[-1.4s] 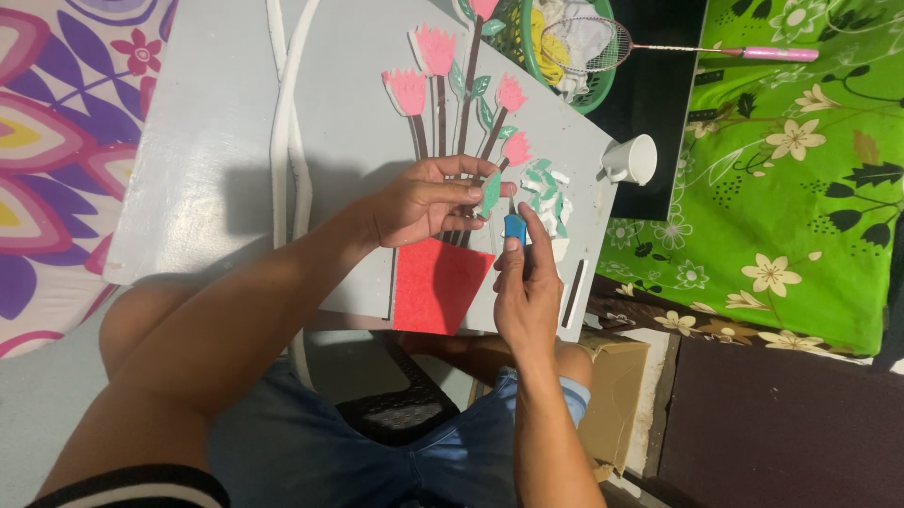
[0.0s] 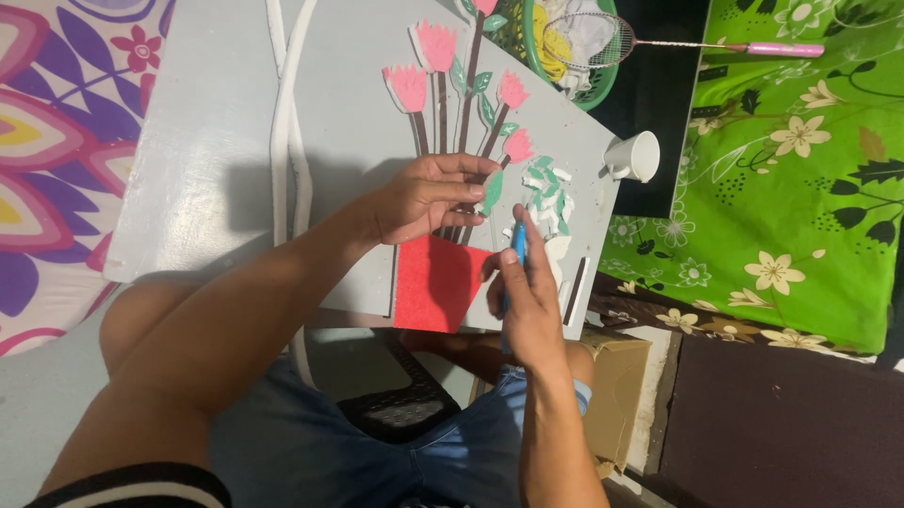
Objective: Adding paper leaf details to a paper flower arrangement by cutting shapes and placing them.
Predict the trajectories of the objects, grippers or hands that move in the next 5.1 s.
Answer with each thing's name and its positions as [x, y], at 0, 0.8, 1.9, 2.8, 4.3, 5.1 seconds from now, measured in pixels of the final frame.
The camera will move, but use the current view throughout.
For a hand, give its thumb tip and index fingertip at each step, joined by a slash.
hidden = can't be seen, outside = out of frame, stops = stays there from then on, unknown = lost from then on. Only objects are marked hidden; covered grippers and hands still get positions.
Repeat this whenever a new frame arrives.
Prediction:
green foam-backed paper leaf: [492, 192] [492, 196] [492, 200] [491, 194] [484, 190] [473, 184]
blue utility knife: [516, 261] [501, 259] [498, 265] [509, 261] [502, 250] [515, 243]
left hand: [479, 190]/[496, 169] [480, 194]/[499, 174] [481, 200]/[499, 178] [478, 194]/[496, 173] [475, 190]/[491, 169] [463, 184]/[473, 164]

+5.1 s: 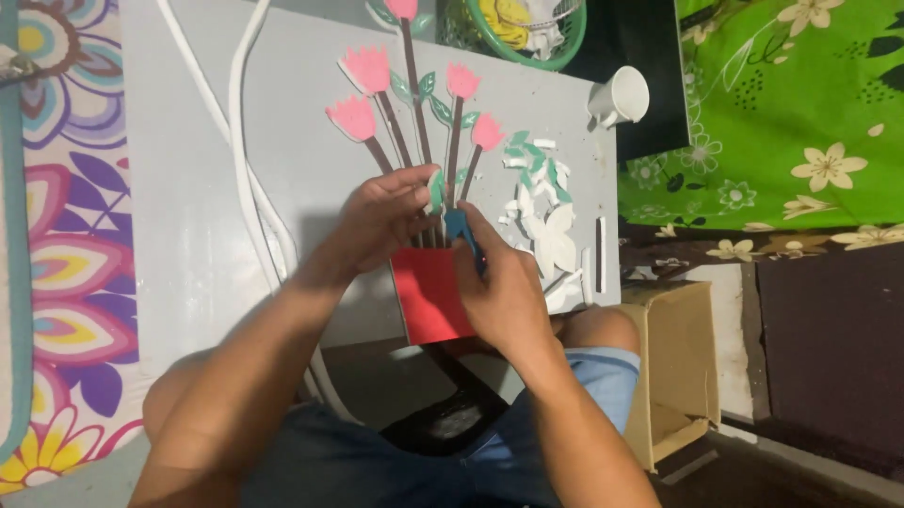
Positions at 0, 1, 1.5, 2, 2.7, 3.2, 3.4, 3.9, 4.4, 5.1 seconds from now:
blue utility knife: [468, 243] [469, 255] [478, 252] [474, 244] [469, 253] [474, 257] [487, 248] [454, 253] [457, 255] [472, 253]
right hand: [457, 252]/[462, 206] [467, 259]/[467, 223] [479, 252]/[477, 217] [473, 245]/[472, 207] [465, 259]/[466, 218] [470, 262]/[468, 219] [489, 264]/[489, 208] [446, 261]/[456, 210] [449, 268]/[459, 220] [474, 256]/[473, 220]

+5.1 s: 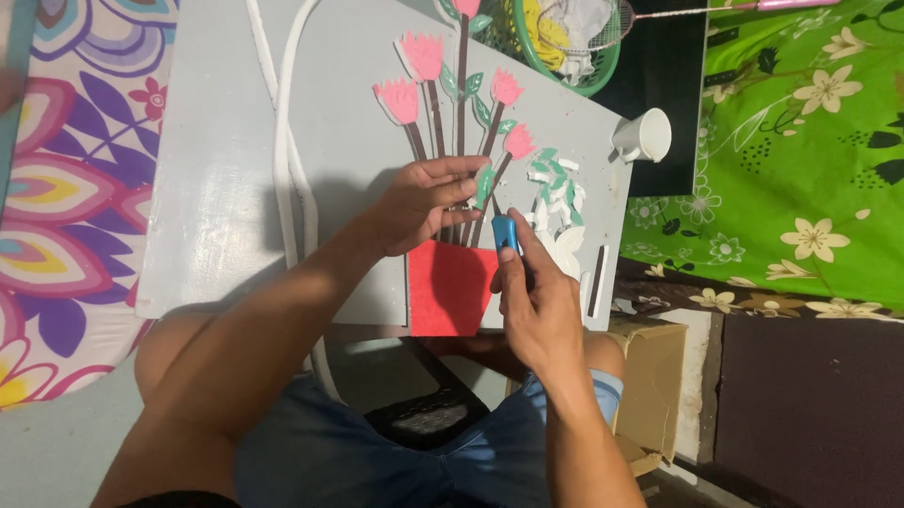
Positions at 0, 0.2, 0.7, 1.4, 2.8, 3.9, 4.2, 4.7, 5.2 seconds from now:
blue utility knife: [508, 251] [509, 248] [502, 252] [502, 258] [481, 253] [504, 233] [500, 232] [503, 239] [497, 248]
right hand: [513, 255]/[511, 218] [516, 250]/[513, 213] [511, 251]/[508, 219] [510, 258]/[506, 226] [470, 264]/[487, 213] [509, 233]/[512, 198] [506, 232]/[510, 199] [511, 241]/[512, 205] [505, 248]/[504, 214]

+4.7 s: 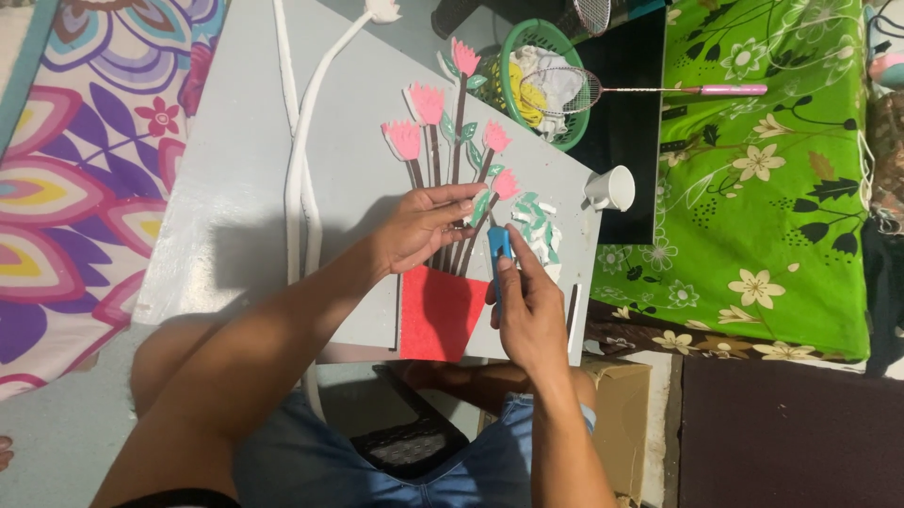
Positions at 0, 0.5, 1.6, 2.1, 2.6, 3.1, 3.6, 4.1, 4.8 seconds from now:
right hand: [509, 263]/[507, 234] [503, 269]/[500, 242] [484, 270]/[490, 229] [487, 275]/[490, 235] [510, 277]/[503, 244] [509, 275]/[501, 243] [511, 283]/[502, 255] [492, 279]/[495, 241] [498, 274]/[491, 241]

